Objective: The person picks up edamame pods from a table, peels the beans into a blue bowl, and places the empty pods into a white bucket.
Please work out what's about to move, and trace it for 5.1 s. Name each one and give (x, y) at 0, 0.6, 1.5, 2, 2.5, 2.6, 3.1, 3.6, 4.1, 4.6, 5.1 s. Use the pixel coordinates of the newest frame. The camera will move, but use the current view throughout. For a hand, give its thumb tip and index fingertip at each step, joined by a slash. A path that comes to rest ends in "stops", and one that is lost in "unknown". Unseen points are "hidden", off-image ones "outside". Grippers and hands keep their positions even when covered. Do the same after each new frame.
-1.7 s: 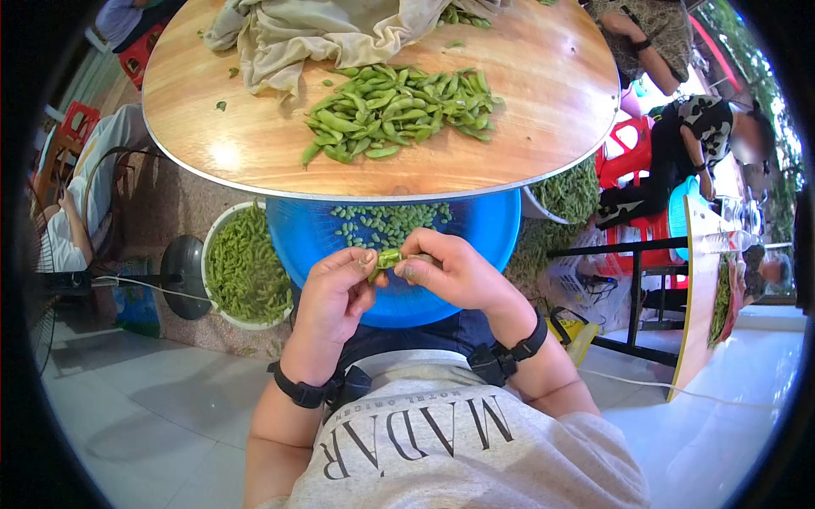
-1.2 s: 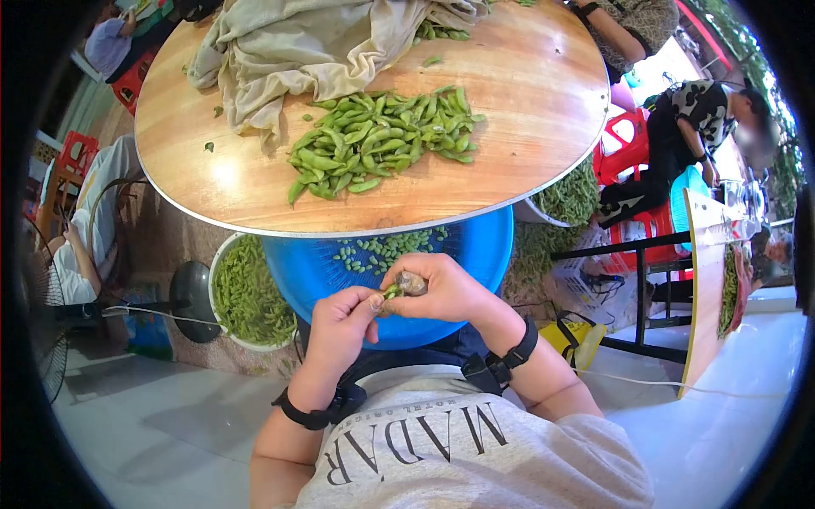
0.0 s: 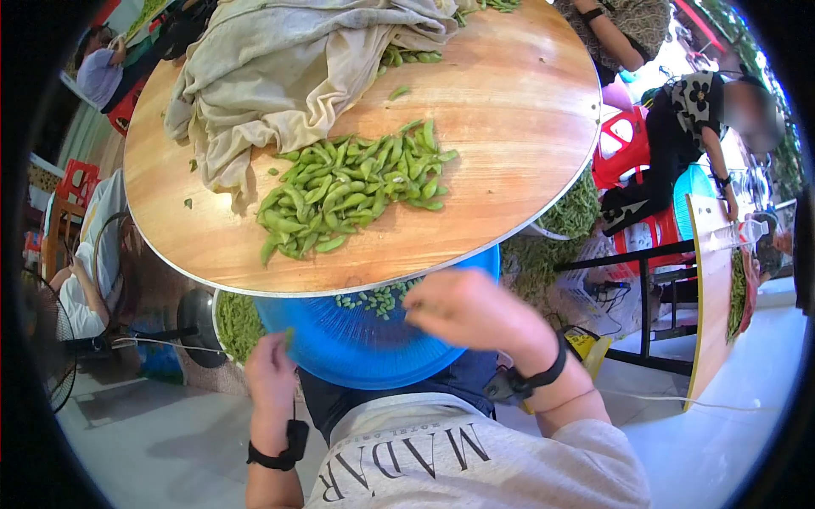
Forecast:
green edamame pod: hidden (398, 194) (349, 346) (354, 338) (363, 322) (364, 323) (375, 331) (377, 336) (373, 332) (264, 328) hidden
left hand: (278, 347)/(284, 338) (319, 332)/(321, 310) (350, 364)/(341, 354) (352, 354)/(347, 347) (343, 330)/(354, 338) (345, 327)/(355, 333) (366, 340)/(373, 338) (363, 344)/(364, 331) (368, 332)/(363, 318) (263, 337)/(261, 326) (332, 322)/(336, 301)
right hand: (419, 317)/(411, 305) (405, 199)/(408, 188) (360, 332)/(360, 352) (357, 326)/(366, 347) (364, 332)/(377, 335) (363, 338)/(377, 336) (380, 339)/(383, 319) (392, 319)/(391, 311) (384, 341)/(383, 323) (472, 211)/(467, 193) (450, 243)/(450, 230)

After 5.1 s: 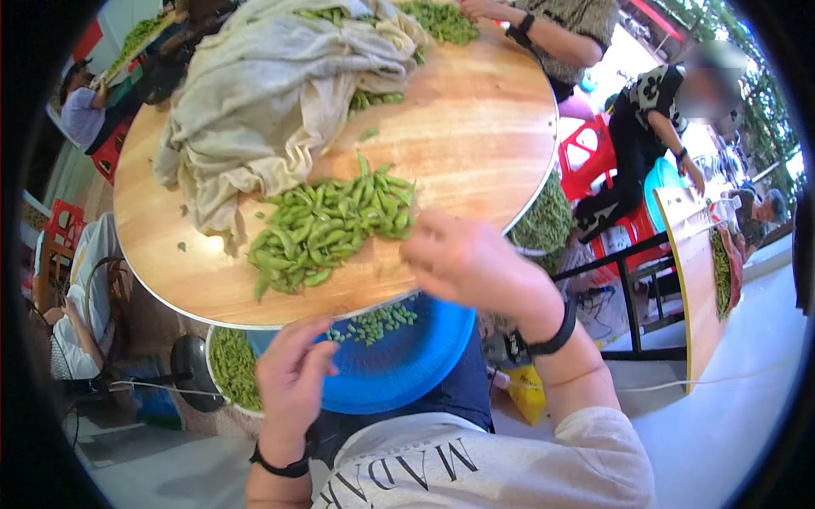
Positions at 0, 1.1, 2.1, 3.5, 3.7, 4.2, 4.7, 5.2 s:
green edamame pod: (410, 237) (325, 353) (344, 355) (366, 348) (359, 345) hidden hidden hidden
green edamame pod: hidden hidden hidden hidden hidden hidden (379, 229) (345, 340)
left hand: (325, 344)/(327, 325) (329, 357)/(328, 351) (337, 358)/(338, 353) (373, 353)/(368, 349) (366, 351)/(360, 343) (225, 375)/(214, 365) (324, 299)/(313, 264) (345, 353)/(339, 346)
right hand: (422, 265)/(420, 253) (352, 341)/(354, 358) (346, 349)/(356, 364) (372, 342)/(377, 338) (367, 345)/(375, 344) (411, 184)/(418, 176) (386, 227)/(383, 216) (352, 322)/(357, 349)

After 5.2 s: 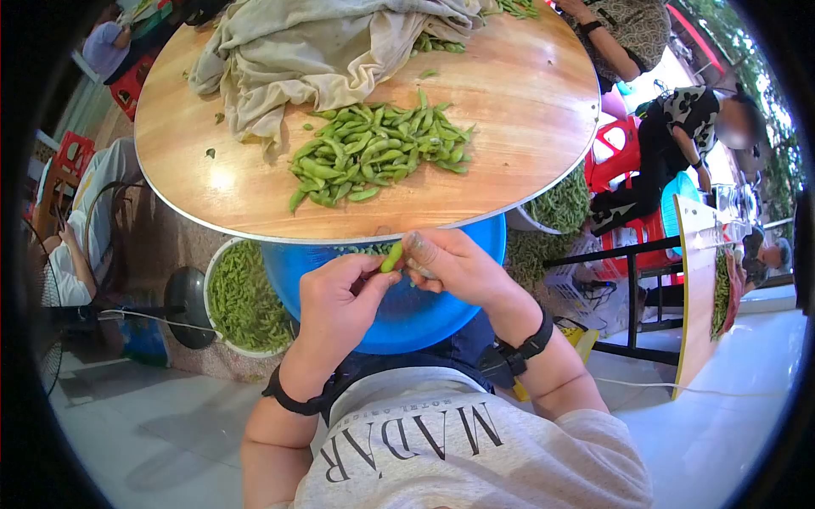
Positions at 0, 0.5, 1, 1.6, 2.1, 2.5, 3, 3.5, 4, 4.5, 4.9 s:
green edamame pod: (392, 257) (369, 273) (375, 278) (383, 284) (395, 295) (397, 310) (385, 286) (390, 285) (393, 281) hidden hidden
left hand: (387, 273)/(383, 264) (375, 291)/(360, 296) (380, 293)/(366, 293) (373, 293)/(376, 303) (385, 288)/(389, 296) (387, 304)/(391, 309) (377, 297)/(381, 295) (383, 286)/(386, 281) (384, 280)/(391, 275) (244, 284)/(232, 267) (380, 253)/(378, 225)
right hand: (409, 235)/(402, 270) (376, 264)/(377, 280) (380, 265)/(382, 282) (386, 292)/(398, 282) (394, 286)/(391, 284) (400, 295)/(396, 296) (396, 292)/(397, 291) (399, 296)/(398, 281) (405, 281)/(402, 274) (476, 160)/(475, 156) (471, 159)/(467, 155)

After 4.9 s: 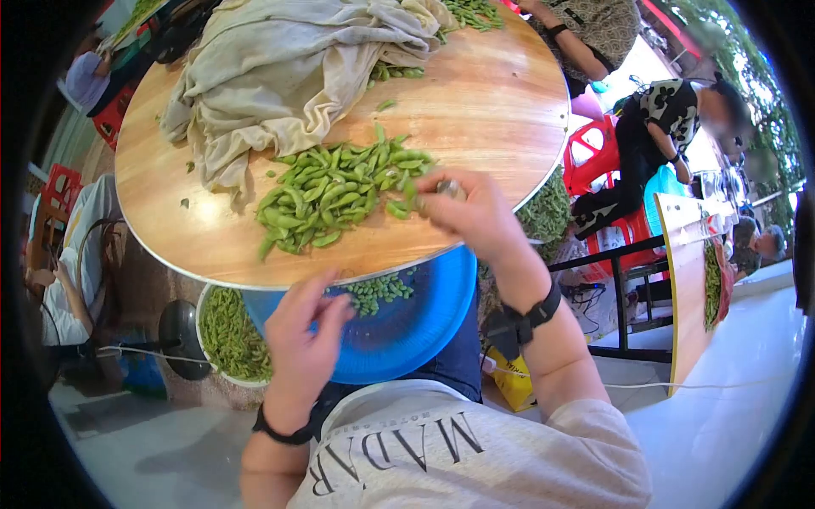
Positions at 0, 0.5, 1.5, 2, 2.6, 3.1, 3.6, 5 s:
green edamame pod: (411, 193) (370, 313) (349, 326) (361, 318) hidden hidden hidden hidden
green edamame pod: (397, 210) (397, 210) (397, 210) (397, 210) (396, 210) (345, 293) (343, 309) (355, 316)
left hand: (341, 300)/(335, 275) (370, 322)/(366, 309) (349, 327)/(352, 330) (352, 319)/(357, 328) (235, 341)/(225, 329) (340, 304)/(346, 288) (336, 321)/(334, 311) (354, 320)/(351, 299)
right hand: (420, 201)/(419, 196) (373, 296)/(373, 318) (350, 319)/(365, 333) (365, 331)/(366, 318) (412, 218)/(419, 216) (364, 293)/(365, 301) (343, 292)/(347, 318) (369, 326)/(375, 316)

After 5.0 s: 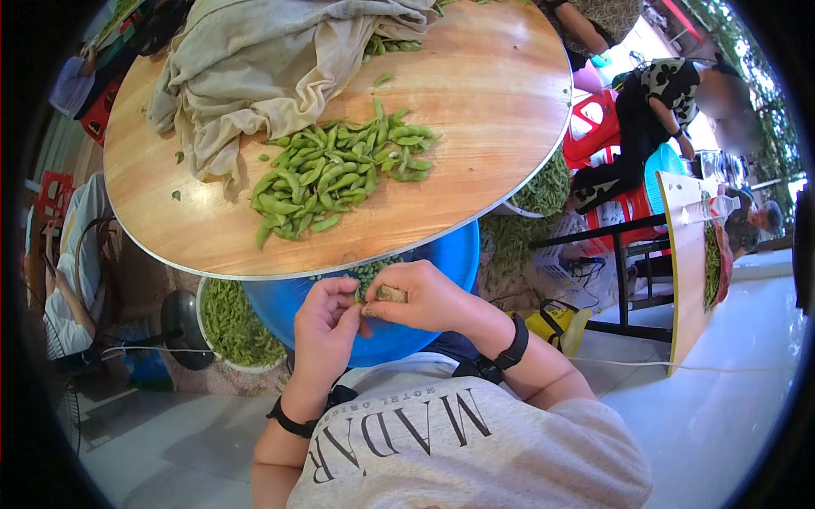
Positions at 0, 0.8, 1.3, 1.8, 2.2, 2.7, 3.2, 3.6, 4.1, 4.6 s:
green edamame pod: hidden hidden (332, 275) (347, 289) (348, 302) (360, 292) (357, 293) (359, 291) (354, 296) (354, 284)
left hand: (358, 306)/(354, 284) (226, 339)/(223, 330) (324, 295)/(329, 270) (350, 307)/(341, 288) (349, 307)/(344, 297) (352, 306)/(357, 297) (355, 305)/(357, 300) (351, 297)/(352, 298) (357, 302)/(351, 297) (350, 292)/(349, 293)
right hand: (374, 313)/(379, 301) (434, 132)/(428, 120) (360, 268)/(342, 254) (359, 265)/(354, 294) (351, 289)/(348, 299) (380, 289)/(377, 300) (366, 295)/(364, 290) (370, 292)/(367, 283) (370, 293)/(368, 292) (370, 288)/(367, 273)

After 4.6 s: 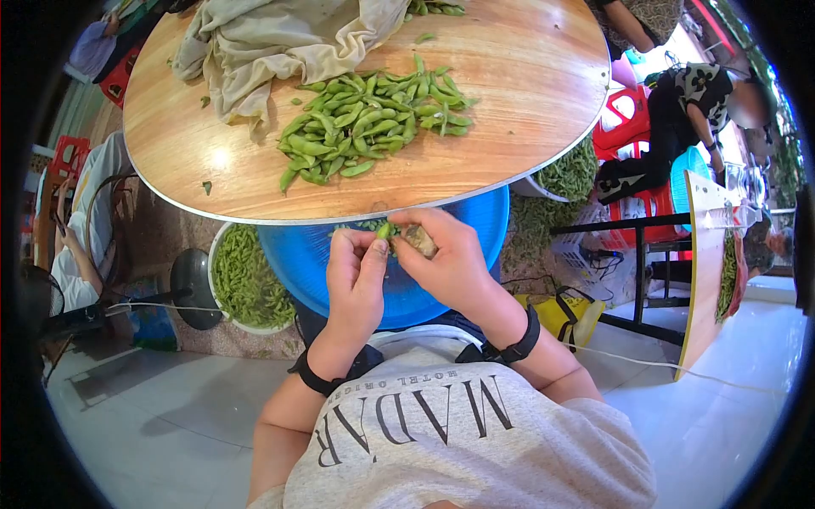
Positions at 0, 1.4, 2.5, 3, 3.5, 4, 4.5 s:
green edamame pod: (383, 234) (400, 248) (391, 248) (393, 252) (386, 264) (387, 264) (328, 268)
left hand: (378, 243)/(376, 245) (395, 264)/(398, 256) (377, 246)/(386, 250) (390, 260)/(392, 242) (390, 265)/(376, 251) (381, 260)/(372, 252) (320, 280)/(316, 268)
right hand: (400, 240)/(399, 224) (421, 233)/(412, 233) (406, 250)/(402, 250) (399, 247)/(401, 245) (394, 256)/(394, 246) (389, 255)/(389, 253) (412, 263)/(406, 251)

